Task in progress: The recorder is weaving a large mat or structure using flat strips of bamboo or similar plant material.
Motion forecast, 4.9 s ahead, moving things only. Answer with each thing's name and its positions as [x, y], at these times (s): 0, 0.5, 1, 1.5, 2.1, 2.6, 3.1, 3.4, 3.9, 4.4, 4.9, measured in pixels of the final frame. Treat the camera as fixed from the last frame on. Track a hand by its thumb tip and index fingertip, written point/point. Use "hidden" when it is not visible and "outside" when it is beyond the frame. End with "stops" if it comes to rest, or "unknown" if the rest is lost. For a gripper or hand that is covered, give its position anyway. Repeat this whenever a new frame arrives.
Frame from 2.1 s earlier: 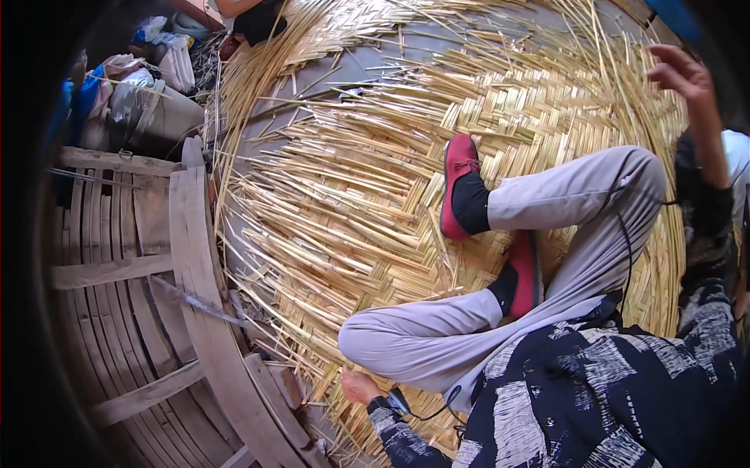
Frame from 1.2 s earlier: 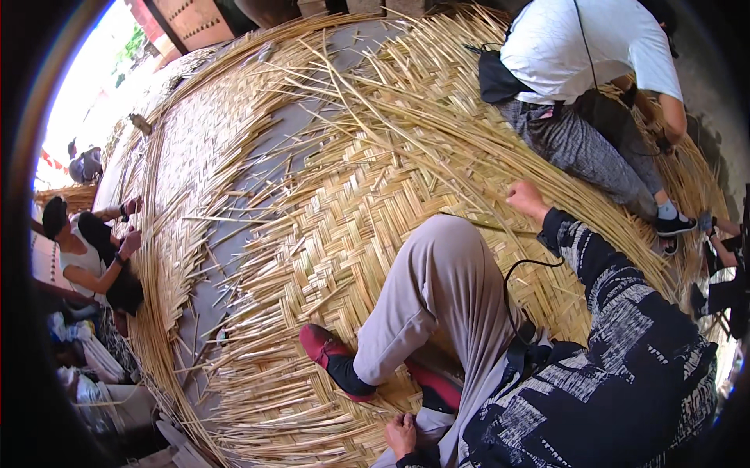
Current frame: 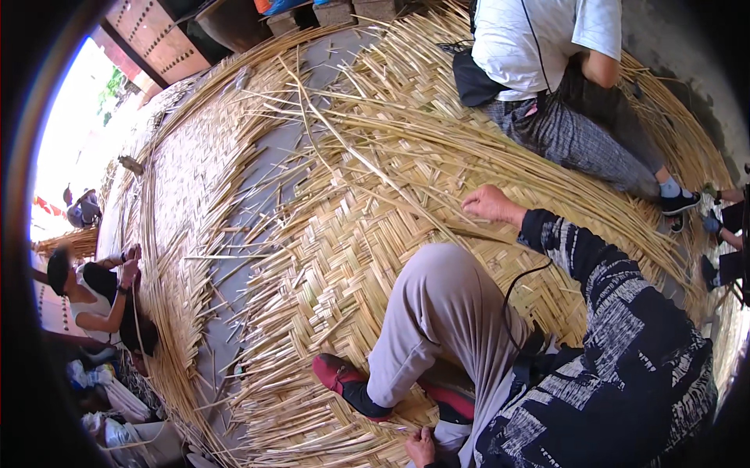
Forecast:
long flat bamboo strip: hidden [500, 167] [490, 65] [368, 170] [308, 171] [341, 467] outside outside outside [363, 444] [358, 421]
left hand: [425, 428]/[428, 428] [424, 428]/[426, 429] [410, 422]/[411, 421] [426, 427]/[425, 425] [464, 421]/[460, 417] [345, 465]/[330, 444] outside outside outside outside outside
right hand: [467, 209]/[467, 206] [500, 172]/[501, 174] [444, 39]/[446, 43] [336, 160]/[329, 153] [283, 163]/[283, 163] [366, 457]/[351, 454] [387, 419]/[371, 409] [405, 394]/[364, 386] [436, 304]/[426, 301] [396, 325]/[388, 326] [363, 418]/[359, 408]

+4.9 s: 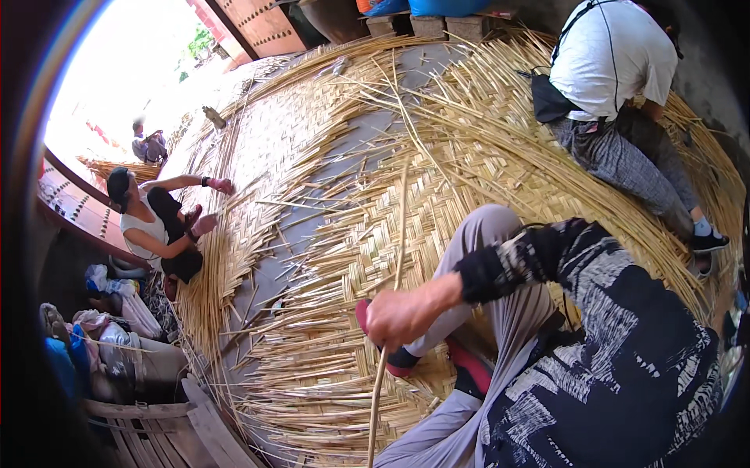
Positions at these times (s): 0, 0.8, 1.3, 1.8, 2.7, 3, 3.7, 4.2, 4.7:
long flat bamboo strip: [382, 363] [423, 391] [424, 402] [417, 391] [425, 387] [424, 387] [429, 394] [421, 408] [412, 406]
left hand: [394, 444]/[392, 441] [431, 420]/[426, 416] [429, 424]/[436, 420] [427, 412]/[430, 406] [431, 412]/[443, 413] [436, 410]/[441, 406] [445, 412]/[442, 417] [434, 419]/[430, 423] [427, 418]/[424, 421]
right hand: [393, 348]/[392, 338] [424, 389]/[417, 387] [425, 395]/[418, 390] [409, 381]/[413, 378] [421, 381]/[415, 381] [417, 381]/[413, 381] [418, 388]/[421, 387] [412, 401]/[414, 401] [403, 402]/[403, 400]

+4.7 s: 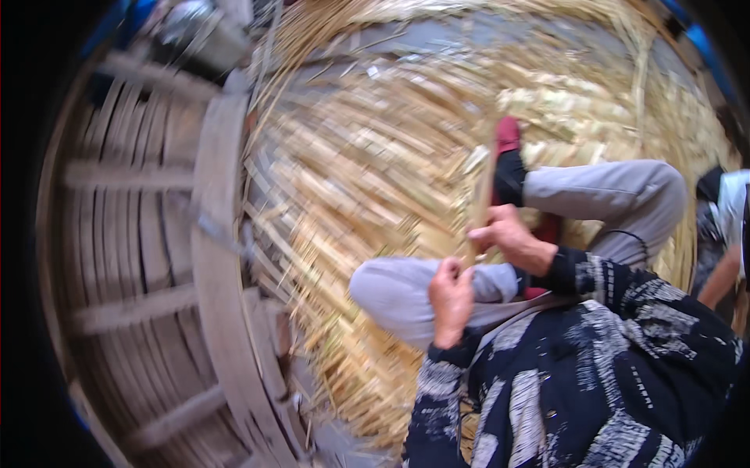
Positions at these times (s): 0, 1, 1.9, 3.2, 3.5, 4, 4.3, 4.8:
long flat bamboo strip: [472, 243] [496, 231] [504, 225] [505, 231] [502, 236] [501, 236] [500, 234] [507, 238]
left hand: [470, 267]/[463, 268] [479, 281]/[473, 281] [475, 295]/[468, 293] [474, 306]/[469, 304] [470, 307]/[469, 303] [470, 308]/[469, 303] [470, 311]/[466, 307] [482, 311]/[475, 303]
right hand: [473, 232]/[472, 231] [504, 196]/[506, 184] [522, 165]/[523, 168] [520, 183]/[520, 173] [515, 180]/[518, 173] [514, 177]/[519, 172] [514, 177]/[518, 168] [517, 174]/[518, 176]

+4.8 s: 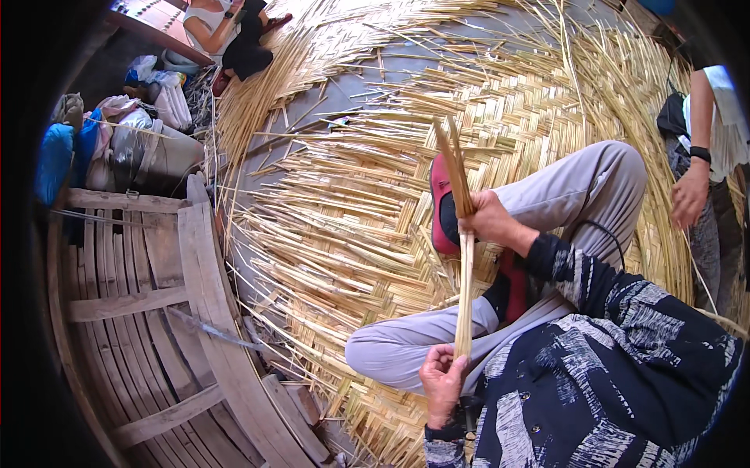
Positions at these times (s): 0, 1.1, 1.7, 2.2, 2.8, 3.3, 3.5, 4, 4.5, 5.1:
long flat bamboo strip: [465, 284] [443, 273] [429, 282] [428, 277] [431, 283] [434, 284] [438, 283] [440, 285] stops
left hand: [463, 355]/[454, 350] [440, 291]/[438, 289] [430, 315]/[426, 311] [425, 298]/[421, 301] [429, 337]/[427, 330] [427, 330]/[422, 332] [433, 333]/[432, 337] [435, 339]/[435, 342] [439, 352]/[435, 350] [439, 337]/[423, 331]
right hand: [457, 218]/[458, 220] [438, 258]/[432, 258] [423, 254]/[418, 255] [420, 290]/[415, 286] [426, 244]/[425, 241] [434, 250]/[431, 246] [435, 250]/[434, 247] [435, 250]/[434, 247] [443, 228]/[442, 225] [438, 256]/[438, 255]

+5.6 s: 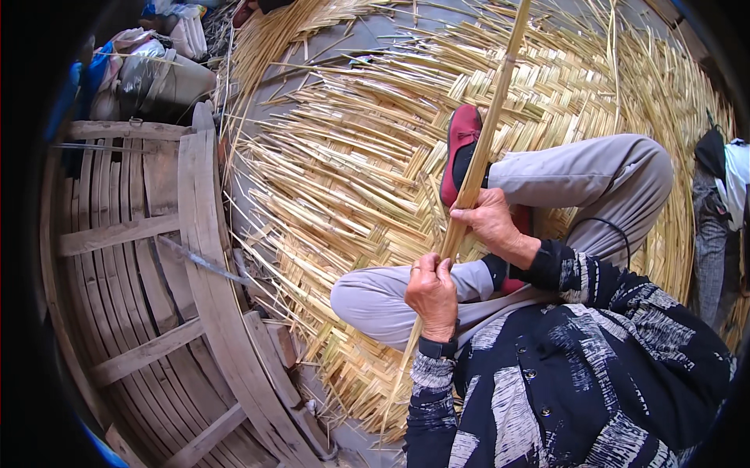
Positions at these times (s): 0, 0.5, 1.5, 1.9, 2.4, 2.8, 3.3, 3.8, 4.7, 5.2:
long flat bamboo strip: [455, 236] [454, 237] [460, 210] [455, 206] [462, 204] [463, 215] [425, 197] [336, 220] [343, 229] [350, 231]
left hand: [445, 261]/[435, 258] [437, 259]/[434, 257] [502, 240]/[491, 230] [451, 224]/[449, 222] [461, 220]/[462, 222] [459, 228]/[458, 229] [425, 211]/[428, 214] [343, 224]/[354, 227] [346, 230]/[360, 227] [351, 233]/[365, 229]
right hand: [451, 211]/[451, 210] [451, 222]/[450, 213] [456, 211]/[456, 203] [449, 216]/[449, 210] [460, 210]/[457, 205] [462, 208]/[462, 206] [416, 202]/[416, 200] [373, 169]/[372, 163] [361, 187]/[369, 175] [359, 186]/[358, 181]

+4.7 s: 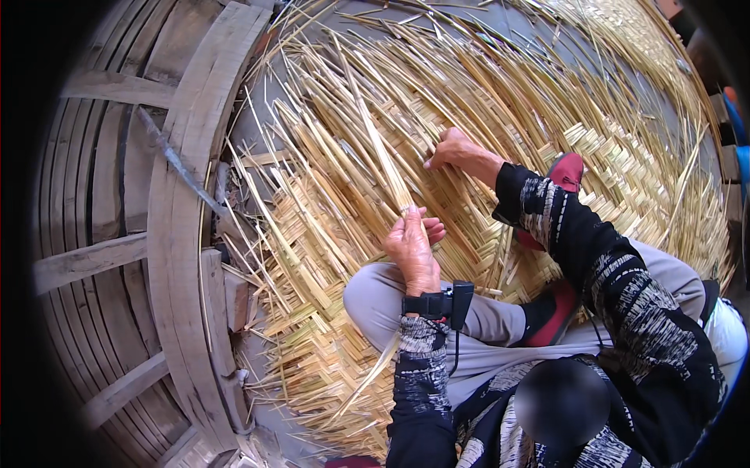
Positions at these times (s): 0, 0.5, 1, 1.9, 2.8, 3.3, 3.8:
long flat bamboo strip: [404, 204] [407, 208] [410, 210] [424, 193] [442, 163] [477, 169] [478, 178]
left hand: [412, 207]/[424, 210] [411, 212]/[424, 214] [415, 213]/[429, 216] [432, 206]/[439, 214] [438, 176]/[440, 185] [435, 192]/[435, 189] [437, 207]/[427, 206]
right hand: [429, 164]/[442, 156] [431, 163]/[432, 156] [418, 160]/[435, 153] [437, 160]/[434, 152] [471, 125]/[459, 120] [511, 148]/[508, 136] [534, 151]/[531, 142]

